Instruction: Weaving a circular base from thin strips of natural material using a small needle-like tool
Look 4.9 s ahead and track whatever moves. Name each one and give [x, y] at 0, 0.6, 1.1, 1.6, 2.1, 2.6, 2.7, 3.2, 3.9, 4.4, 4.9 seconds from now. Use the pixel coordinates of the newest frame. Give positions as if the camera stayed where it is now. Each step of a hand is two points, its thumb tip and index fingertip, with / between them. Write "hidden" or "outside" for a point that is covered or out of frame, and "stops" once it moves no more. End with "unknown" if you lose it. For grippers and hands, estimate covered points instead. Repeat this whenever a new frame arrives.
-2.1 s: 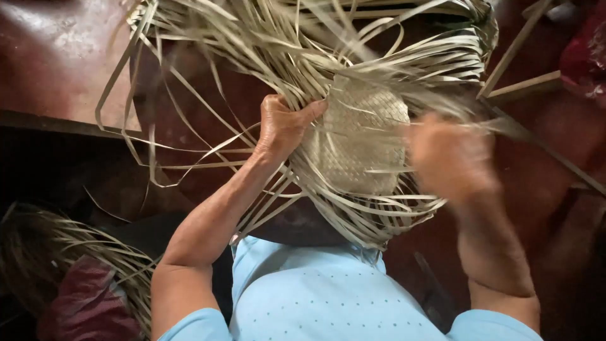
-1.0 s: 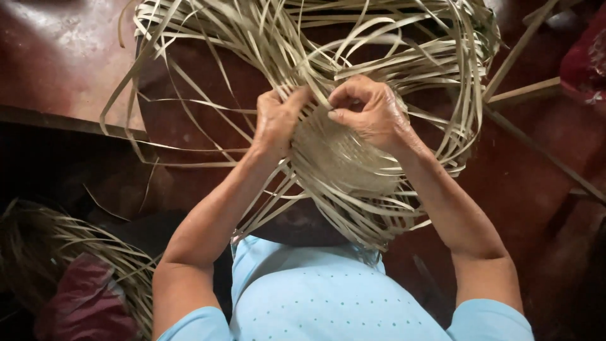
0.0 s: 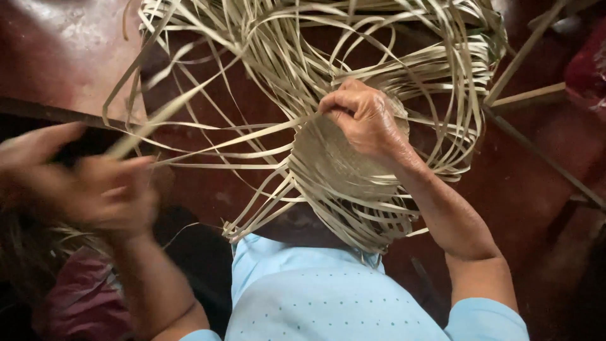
left hand: [133, 156]/[133, 153] [303, 127]/[281, 113] [298, 132]/[295, 132] [293, 135]/[297, 127] [294, 130]/[297, 128] [303, 127]/[299, 127] [305, 127]/[302, 128] [298, 123]/[298, 126] [298, 123]/[295, 131] [297, 122]/[292, 139] [299, 126]/[292, 138]
right hand: [324, 114]/[319, 112] [332, 137]/[337, 131] [319, 172]/[318, 154] [287, 119]/[289, 117] [308, 167]/[306, 161] [315, 156]/[320, 142] [319, 147]/[325, 144] [313, 146]/[312, 146] [299, 117]/[295, 120] [309, 153]/[323, 153] [321, 146]/[334, 143]

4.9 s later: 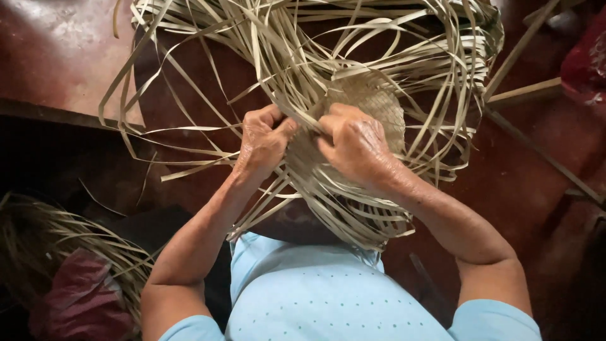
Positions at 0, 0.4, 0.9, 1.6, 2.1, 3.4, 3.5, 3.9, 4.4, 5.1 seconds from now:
left hand: [296, 123]/[289, 136] [302, 118]/[292, 134] [304, 111]/[291, 129] [302, 116]/[308, 113] [302, 115]/[288, 133] [311, 105]/[302, 124] [308, 106]/[301, 121] [313, 116]/[295, 126] [307, 106]/[311, 102] [314, 110]/[306, 114]
right hand: [318, 143]/[331, 141] [324, 144]/[332, 140] [311, 141]/[315, 144] [300, 97]/[300, 108] [299, 103]/[310, 108] [311, 137]/[316, 137] [320, 133]/[320, 126] [318, 106]/[312, 107] [308, 95]/[308, 106] [317, 146]/[326, 144]

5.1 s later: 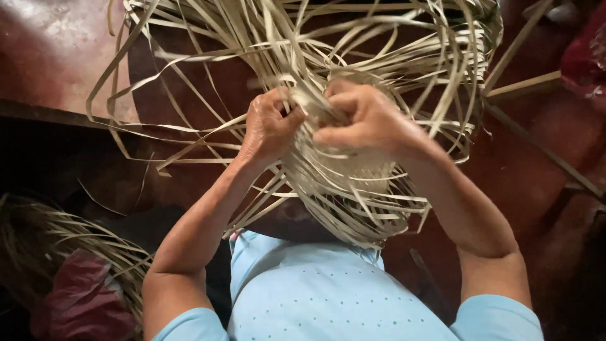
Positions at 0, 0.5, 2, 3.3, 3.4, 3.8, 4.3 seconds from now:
left hand: [312, 106]/[305, 110] [311, 104]/[312, 100] [310, 102]/[313, 105] [320, 97]/[322, 101] [325, 92]/[325, 96] [322, 102]/[318, 108] [316, 93]/[315, 110]
right hand: [317, 144]/[325, 141] [317, 135]/[317, 131] [298, 81]/[303, 83] [328, 124]/[330, 121] [329, 126]/[327, 118] [330, 91]/[318, 97] [332, 111]/[346, 118]

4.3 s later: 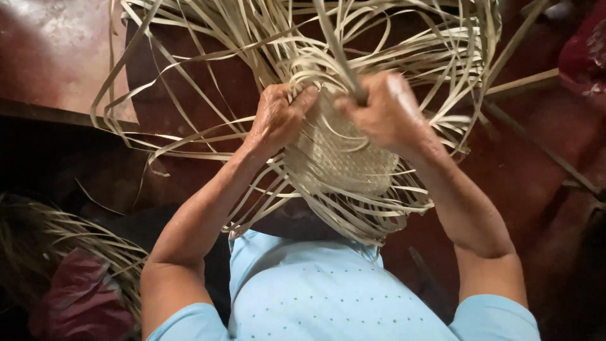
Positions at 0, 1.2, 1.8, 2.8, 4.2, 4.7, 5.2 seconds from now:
left hand: [315, 92]/[314, 109] outside [285, 125]/[289, 117] [336, 98]/[326, 82] [319, 104]/[303, 115] [329, 135]/[296, 145] [4, 183]/outside
right hand: [331, 109]/[345, 117] [358, 170]/[356, 158] [356, 172]/[352, 162] [340, 97]/[330, 76] [326, 94]/[323, 89] [328, 97]/[323, 91] [333, 100]/[318, 74]

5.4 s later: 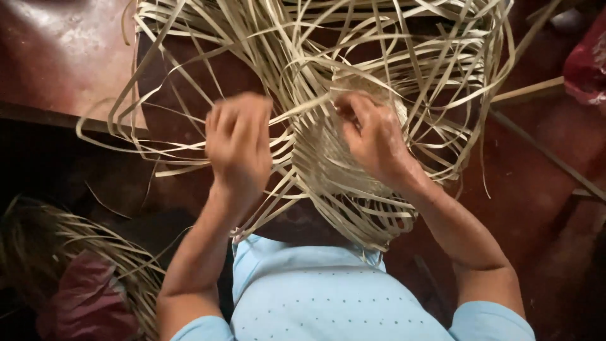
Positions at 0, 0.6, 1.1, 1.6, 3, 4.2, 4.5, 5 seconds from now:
left hand: [271, 109]/[275, 107] [163, 77]/[104, 39] [290, 115]/[286, 122] [294, 124]/[290, 130] [296, 118]/[301, 122] [300, 115]/[303, 118] [299, 111]/[302, 110] [300, 115]/[298, 115]
right hand: [340, 121]/[334, 109] [338, 142]/[335, 135] [329, 157]/[326, 148] [326, 150]/[324, 144] [291, 95]/[310, 111] [315, 139]/[316, 133] [314, 138]/[308, 138] [315, 103]/[291, 92]

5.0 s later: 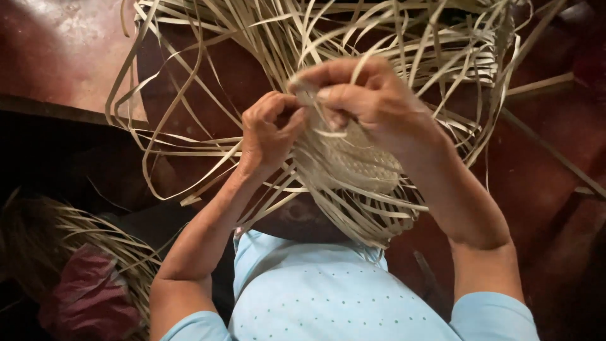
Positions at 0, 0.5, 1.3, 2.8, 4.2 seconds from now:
left hand: [304, 110]/[301, 110] [307, 106]/[306, 108] [312, 103]/[304, 117] [309, 103]/[300, 118] [316, 93]/[314, 101]
right hand: [319, 99]/[295, 86] [300, 86]/[300, 83] [318, 119]/[319, 110] [327, 104]/[311, 101] [326, 118]/[330, 115]

